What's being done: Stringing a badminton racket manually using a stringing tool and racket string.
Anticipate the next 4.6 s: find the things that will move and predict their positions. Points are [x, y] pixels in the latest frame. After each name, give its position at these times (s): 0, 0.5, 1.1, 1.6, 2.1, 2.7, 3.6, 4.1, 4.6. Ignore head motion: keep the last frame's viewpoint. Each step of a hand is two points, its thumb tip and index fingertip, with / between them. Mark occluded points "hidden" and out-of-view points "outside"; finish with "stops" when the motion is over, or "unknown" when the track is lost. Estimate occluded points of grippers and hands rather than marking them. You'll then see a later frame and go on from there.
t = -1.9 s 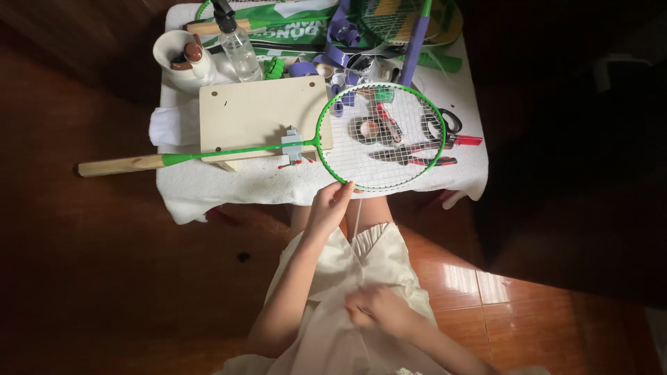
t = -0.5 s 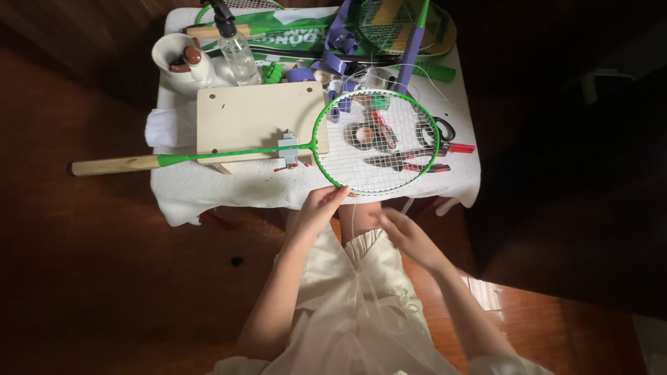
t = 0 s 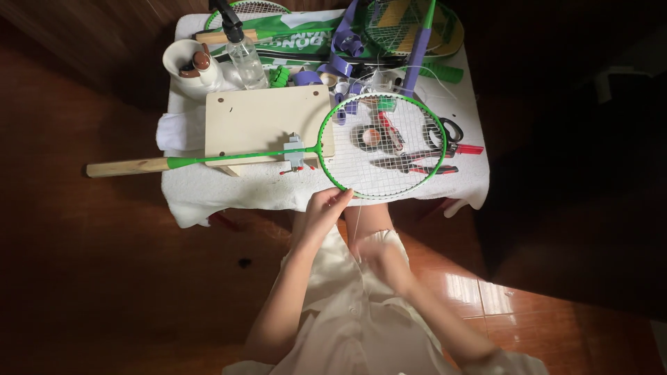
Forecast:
left hand: [351, 192]/[349, 208] [352, 191]/[352, 203] [351, 187]/[355, 194] [353, 188]/[357, 197] [353, 189]/[357, 196] [353, 191]/[355, 198] [355, 187]/[358, 195] [352, 186]/[357, 188] [352, 187]/[356, 195]
right hand: [361, 263]/[352, 262] [393, 221]/[382, 210] [365, 339]/[351, 340] [365, 203]/[348, 206] [384, 318]/[376, 321] [363, 207]/[362, 222] [363, 204]/[358, 220] [372, 270]/[365, 272] [359, 206]/[357, 222]

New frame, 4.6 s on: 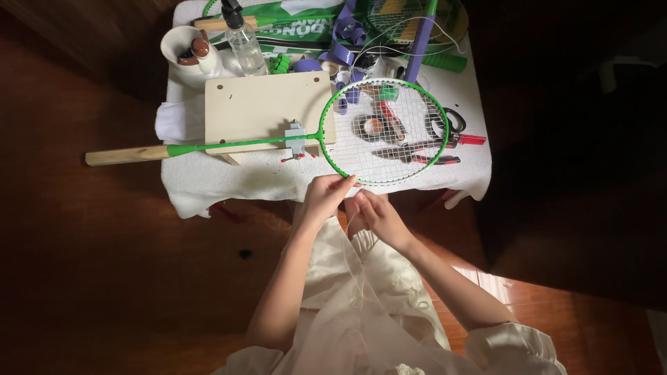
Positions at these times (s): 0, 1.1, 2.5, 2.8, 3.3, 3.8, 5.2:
right hand: [361, 198]/[359, 214] [363, 197]/[342, 212] [368, 191]/[365, 205] [346, 317]/[335, 314] [372, 193]/[356, 198] [350, 314]/[344, 310] [364, 194]/[354, 209]

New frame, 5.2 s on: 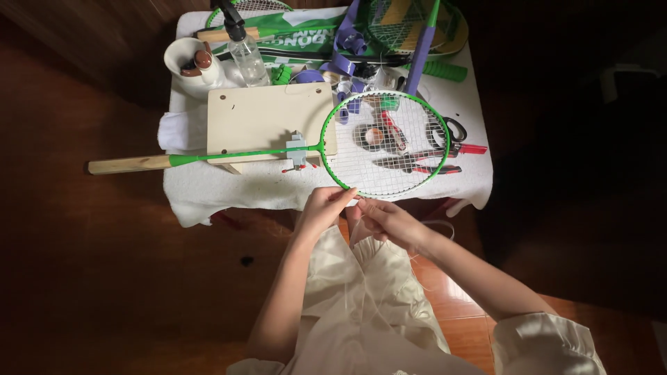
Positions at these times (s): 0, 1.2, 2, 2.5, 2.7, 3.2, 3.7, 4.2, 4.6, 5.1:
white racket string: [361, 224] [357, 236] [364, 229] [355, 221] [364, 216] [361, 214] [355, 209] stops
left hand: [355, 190]/[356, 208] [358, 191]/[360, 199] [352, 191]/[355, 198] [355, 216]/[361, 231] [366, 220]/[362, 218] [354, 211]/[355, 222] [342, 186]/[346, 202] stops
right hand: [363, 203]/[354, 218] [360, 303]/[347, 298] [361, 225]/[359, 231] [451, 130]/[446, 128] [416, 90]/[410, 90] [384, 96]/[390, 100] [386, 124]/[381, 125] [375, 164]/[365, 166] [372, 162]/[364, 161] [370, 142]/[369, 145]

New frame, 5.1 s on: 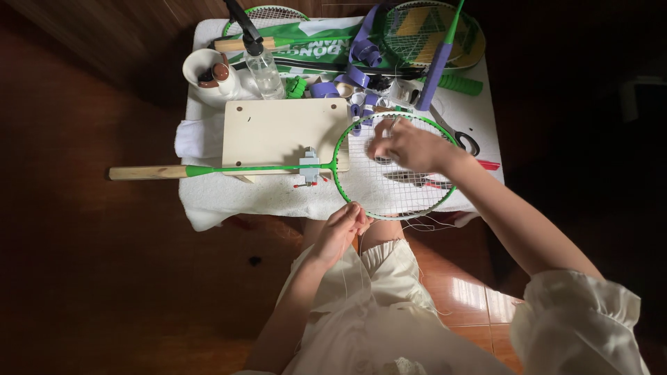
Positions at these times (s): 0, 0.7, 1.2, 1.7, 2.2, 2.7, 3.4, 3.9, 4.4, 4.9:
white racket string: [365, 227] [364, 230] [365, 229] [364, 233] [383, 252] [373, 264] [371, 267] [369, 259] [368, 252] [373, 253]
left hand: [355, 206]/[359, 221] [355, 206]/[358, 221] [355, 206]/[359, 221] [356, 206]/[360, 221] [379, 269]/[374, 272] [374, 278]/[376, 269] [366, 257]/[374, 239] [346, 225]/[348, 216] [351, 220]/[359, 225] [370, 230]/[373, 222]
right hand: [384, 157]/[383, 159] [376, 136]/[373, 139] [391, 189]/[379, 186] [389, 206]/[380, 205] [419, 260]/[414, 257] [372, 280]/[375, 284] [378, 270]/[380, 270] [372, 247]/[377, 246] [368, 249]/[374, 251] [369, 250]/[381, 250]

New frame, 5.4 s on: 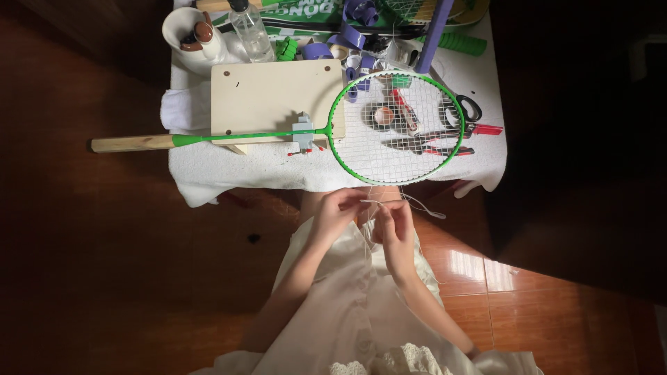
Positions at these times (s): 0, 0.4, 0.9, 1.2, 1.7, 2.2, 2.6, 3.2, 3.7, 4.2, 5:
white racket string: [371, 206] [366, 206] [361, 204] [361, 204] [361, 202] [360, 202] [361, 201] [366, 202] [363, 199] [366, 195] [364, 193]
right hand: [385, 210]/[384, 212] [373, 201]/[361, 207] [365, 205]/[361, 207] [364, 206]/[357, 208] [363, 205]/[356, 208] [362, 203]/[354, 207] [364, 205]/[355, 208] [368, 205]/[359, 208] [364, 200]/[350, 202] [367, 198]/[361, 200] [367, 197]/[361, 197]

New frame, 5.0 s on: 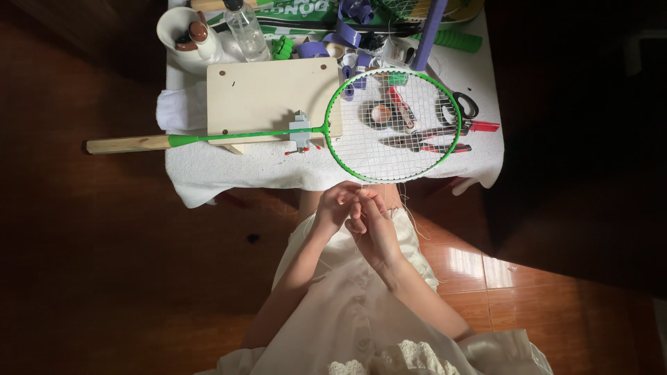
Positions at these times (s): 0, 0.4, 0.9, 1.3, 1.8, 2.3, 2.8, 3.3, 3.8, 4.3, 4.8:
left hand: [360, 199]/[362, 191] [359, 199]/[362, 190] [359, 199]/[362, 190] [359, 199]/[361, 190] [358, 202]/[362, 187] [359, 190]/[362, 187] [360, 187]/[365, 184] [355, 183]/[362, 184] [358, 175]/[371, 180] [361, 172]/[369, 179] [361, 180]/[368, 184]

